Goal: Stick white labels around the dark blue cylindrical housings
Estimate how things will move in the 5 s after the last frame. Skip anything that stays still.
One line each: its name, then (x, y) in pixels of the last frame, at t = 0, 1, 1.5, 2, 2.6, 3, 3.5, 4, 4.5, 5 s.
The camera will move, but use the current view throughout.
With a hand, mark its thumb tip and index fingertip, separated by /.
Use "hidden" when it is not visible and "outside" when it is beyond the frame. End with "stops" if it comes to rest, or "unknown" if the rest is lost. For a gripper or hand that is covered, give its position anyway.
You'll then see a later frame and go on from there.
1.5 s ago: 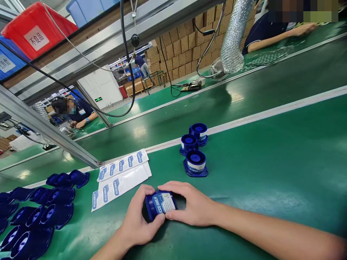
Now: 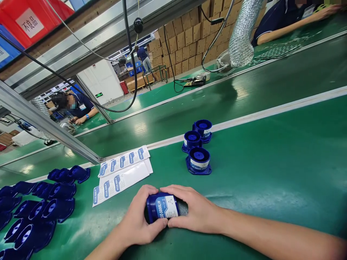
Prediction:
dark blue cylindrical housing: (162, 207) (164, 211) (164, 210) (165, 211) (166, 208) (168, 216) (166, 213) (167, 207) (173, 215) (169, 217)
left hand: (164, 221)/(159, 194) (173, 223)/(164, 199) (172, 218)/(164, 202) (167, 201)/(161, 206) (157, 197)/(162, 202) (160, 201)/(166, 207) (154, 199)/(156, 183) (158, 202)/(158, 182) (162, 203)/(159, 180) (152, 200)/(156, 177)
right hand: (169, 231)/(157, 191) (170, 227)/(158, 195) (171, 224)/(158, 195) (166, 201)/(163, 205) (168, 231)/(165, 203) (162, 209)/(167, 206) (167, 226)/(154, 199) (161, 222)/(164, 211) (165, 213)/(165, 206) (173, 209)/(160, 195)

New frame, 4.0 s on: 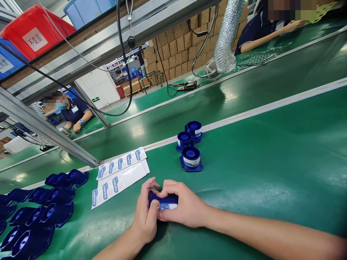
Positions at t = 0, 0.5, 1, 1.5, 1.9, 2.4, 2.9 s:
dark blue cylindrical housing: (163, 203) (173, 210) (168, 214) (160, 189) (158, 193) (157, 197) (157, 197)
left hand: (154, 198)/(155, 181) (158, 198)/(155, 178) (149, 196)/(153, 176) (155, 201)/(145, 170) (147, 187)/(145, 170) (147, 187)/(144, 172) (156, 194)/(144, 173)
right hand: (157, 217)/(160, 207) (161, 209)/(161, 202) (167, 202)/(156, 193) (169, 187)/(156, 181) (166, 206)/(155, 182) (161, 199)/(150, 185) (160, 199)/(151, 186)

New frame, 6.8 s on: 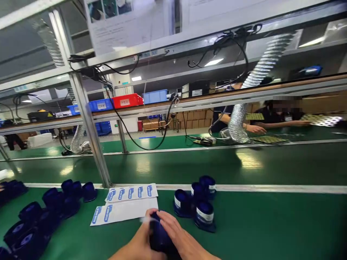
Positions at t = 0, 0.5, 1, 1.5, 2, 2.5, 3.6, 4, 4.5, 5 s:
dark blue cylindrical housing: (159, 234) (163, 235) (163, 229) (170, 239) (157, 221) (152, 221) (155, 221) stops
white and blue label: (146, 220) (170, 189) (166, 195) (168, 194) (170, 199) (172, 210) (166, 224) stops
left hand: outside/(159, 207) outside/(159, 215) (166, 255)/(158, 211) outside/(163, 224) (166, 237)/(149, 207) (158, 236)/(147, 207) (161, 237)/(152, 208) stops
right hand: outside/(158, 224) (174, 220)/(174, 196) (169, 230)/(170, 203) (169, 228)/(172, 201) (168, 245)/(174, 207) (177, 210)/(178, 219) (168, 218)/(174, 230) stops

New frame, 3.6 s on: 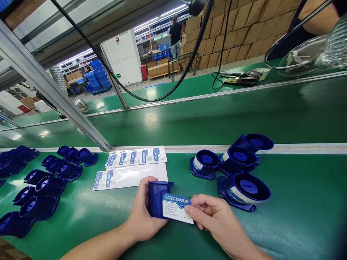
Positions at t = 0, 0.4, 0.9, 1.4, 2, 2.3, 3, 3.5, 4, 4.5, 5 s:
dark blue cylindrical housing: (161, 199) (161, 199) (161, 199) (160, 199) (160, 200) (160, 200) (160, 199) (161, 200) (161, 201) (173, 211) (175, 210)
white and blue label: (177, 208) (177, 208) (177, 208) (176, 208) (176, 207) (176, 207) (175, 207) (175, 207) (177, 208) (187, 222) (181, 215)
left hand: (170, 217)/(157, 183) (170, 217)/(157, 182) (170, 217)/(157, 182) (171, 218)/(158, 182) (169, 218)/(158, 182) (169, 217)/(158, 182) (169, 217)/(158, 182) (170, 217)/(158, 183) (170, 216)/(158, 184) (178, 225)/(171, 197) (183, 232)/(160, 188)
right hand: (182, 205)/(189, 212) (181, 205)/(189, 213) (181, 204)/(188, 213) (181, 205)/(188, 213) (180, 203)/(187, 213) (180, 203)/(187, 213) (179, 203)/(186, 212) (179, 203)/(187, 212) (186, 192)/(187, 195) (174, 210)/(174, 191) (175, 245)/(178, 182)

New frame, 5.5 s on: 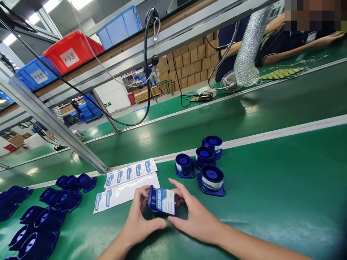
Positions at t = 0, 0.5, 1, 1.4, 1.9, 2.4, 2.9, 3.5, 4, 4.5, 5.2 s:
dark blue cylindrical housing: (162, 201) (162, 208) (163, 214) (163, 218) (164, 218) (164, 220) (165, 224) (165, 226) (165, 224) (167, 229) (167, 226)
white and blue label: (165, 201) (165, 207) (166, 216) (168, 223) (168, 221) (169, 222) (172, 231) (169, 230) (168, 226) (169, 231) (170, 238)
left hand: (166, 223)/(149, 197) (160, 224)/(156, 200) (162, 229)/(155, 208) (166, 232)/(155, 214) (169, 233)/(157, 216) (171, 233)/(158, 215) (167, 223)/(156, 222) (159, 207)/(156, 213) (156, 208)/(157, 213) (155, 205)/(156, 208) (155, 214)/(159, 200)
right hand: (172, 218)/(167, 180) (175, 223)/(162, 193) (169, 229)/(162, 201) (169, 234)/(163, 208) (169, 235)/(166, 214) (171, 236)/(167, 218) (168, 224)/(175, 227) (170, 248)/(164, 216) (164, 240)/(171, 218) (160, 215)/(168, 219) (156, 228)/(162, 226)

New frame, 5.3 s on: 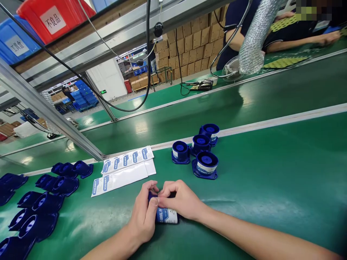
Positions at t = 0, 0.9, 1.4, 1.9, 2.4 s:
dark blue cylindrical housing: (163, 210) (162, 199) (157, 190) (160, 186) (157, 194)
white and blue label: (166, 215) (165, 202) (155, 196) (157, 194) (155, 203)
left hand: (153, 197)/(156, 184) (132, 191)/(145, 173) (147, 187)/(142, 172) (167, 201)/(143, 171) (153, 194)/(152, 181)
right hand: (152, 202)/(160, 206) (168, 189)/(156, 184) (166, 199)/(156, 171) (168, 197)/(158, 169) (162, 205)/(154, 173)

